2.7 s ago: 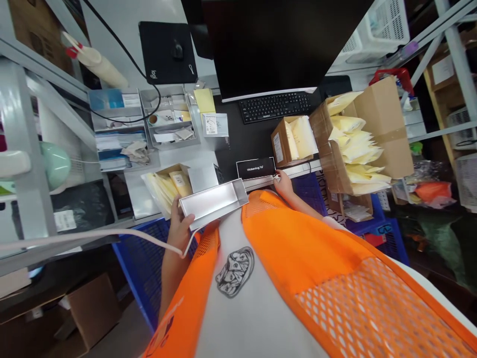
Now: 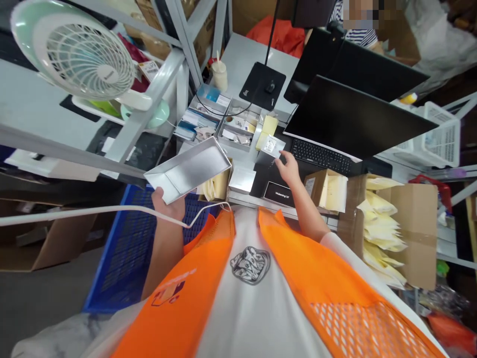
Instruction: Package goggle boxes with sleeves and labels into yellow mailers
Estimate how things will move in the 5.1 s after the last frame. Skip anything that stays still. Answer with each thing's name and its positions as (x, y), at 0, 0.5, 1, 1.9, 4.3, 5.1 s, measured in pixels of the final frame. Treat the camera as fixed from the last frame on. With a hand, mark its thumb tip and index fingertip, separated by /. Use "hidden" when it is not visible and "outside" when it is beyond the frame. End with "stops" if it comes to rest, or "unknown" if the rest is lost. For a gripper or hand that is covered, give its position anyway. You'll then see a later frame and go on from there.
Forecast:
silver box lid with goggle print: (189, 170) (198, 166) (207, 163) (283, 213) (288, 146) (279, 148)
silver box base with label: (271, 147) (270, 148) (272, 144) (347, 180) hidden hidden
right hand: (276, 160)/(277, 153) (273, 182)/(272, 178) (271, 157)/(280, 138) (365, 205)/(346, 193) (352, 220)/(346, 213) (296, 205)/(291, 203)

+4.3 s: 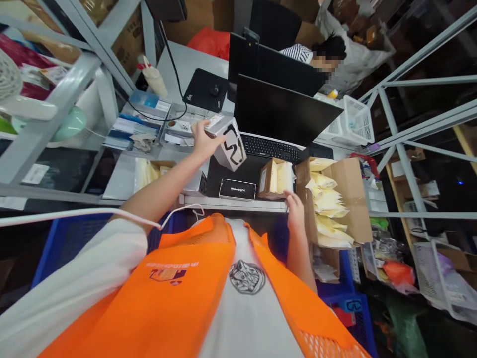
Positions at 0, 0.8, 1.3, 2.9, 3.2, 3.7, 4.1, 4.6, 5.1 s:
black-faced box base with white lettering: (238, 190) (238, 190) (248, 189) hidden hidden hidden hidden hidden hidden
silver box lid with goggle print: (194, 181) (196, 179) (194, 174) (218, 175) (225, 177) (232, 178) stops
left hand: (224, 140)/(212, 124) (203, 184)/(207, 164) (177, 178)/(174, 144) (208, 181)/(205, 146) (223, 185)/(232, 165) (239, 182)/(237, 176) (287, 183)/(283, 178) (274, 184)/(273, 178) (276, 183)/(276, 181)
right hand: (287, 196)/(285, 192) (253, 198)/(250, 197) (258, 203)/(256, 196) (250, 178)/(244, 177) (261, 205)/(263, 200) (280, 214)/(277, 209) (297, 205)/(290, 201) (310, 201)/(303, 198) (306, 201)/(298, 198)

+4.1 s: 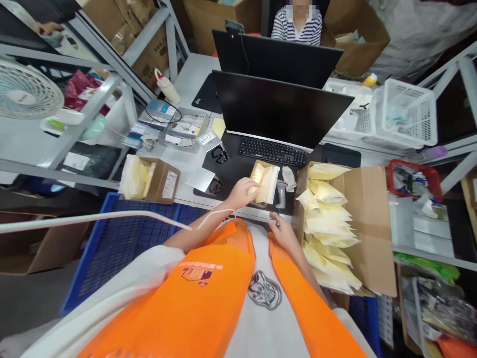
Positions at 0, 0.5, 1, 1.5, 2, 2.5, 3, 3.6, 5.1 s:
left hand: (258, 192)/(258, 186) (250, 191)/(253, 184) (252, 191)/(254, 187) (258, 200)/(255, 185) (254, 197)/(250, 184) (260, 186)/(258, 179) (254, 186)/(254, 183) (263, 201)/(264, 189) (256, 187)/(257, 182)
right hand: (269, 221)/(267, 214) (291, 218)/(288, 213) (287, 217)/(284, 212) (283, 216)/(280, 211) (262, 204)/(261, 195) (255, 206)/(255, 193) (254, 209)/(248, 202) (268, 195)/(269, 195) (273, 196)/(274, 202)

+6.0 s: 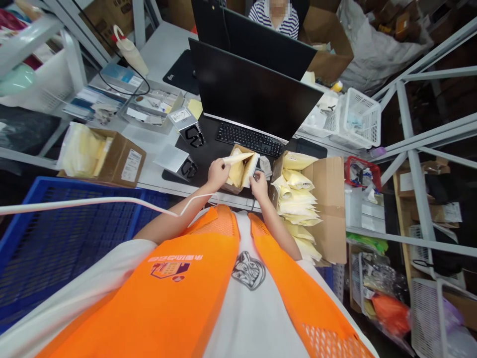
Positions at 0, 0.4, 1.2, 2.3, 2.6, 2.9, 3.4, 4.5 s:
left hand: (228, 165)/(232, 165) (243, 184)/(249, 184) (241, 184)/(242, 174) (236, 183)/(241, 179) (237, 180)/(235, 166) (229, 166)/(229, 162) (226, 168)/(230, 165) (225, 175)/(230, 167)
right hand: (251, 176)/(253, 175) (252, 176)/(253, 173) (237, 173)/(237, 169) (238, 174)/(239, 179) (244, 180)/(240, 182) (246, 181)/(240, 180) (234, 173)/(231, 167) (241, 177)/(240, 172)

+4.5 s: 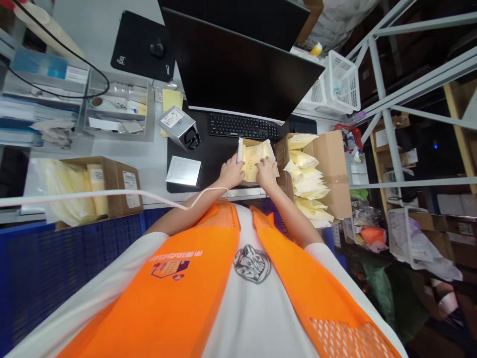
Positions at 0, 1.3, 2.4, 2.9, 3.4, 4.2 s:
left hand: (243, 172)/(243, 162) (241, 172)/(242, 159) (253, 187)/(254, 179) (248, 175)/(247, 170) (242, 176)/(244, 175) (248, 166)/(244, 147)
right hand: (259, 170)/(254, 165) (248, 175)/(250, 162) (261, 170)/(260, 171) (263, 161)/(263, 165) (245, 167)/(248, 165) (242, 169)/(238, 171)

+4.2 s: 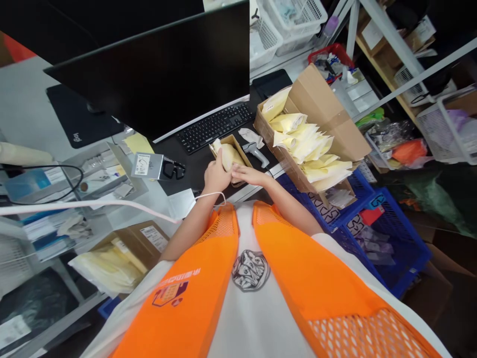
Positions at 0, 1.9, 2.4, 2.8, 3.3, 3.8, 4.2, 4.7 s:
left hand: (234, 166)/(220, 150) (220, 171)/(211, 155) (224, 168)/(219, 151) (222, 168)/(210, 151) (218, 168)/(209, 152) (215, 159)/(206, 142) (228, 158)/(220, 140) (244, 173)/(243, 158)

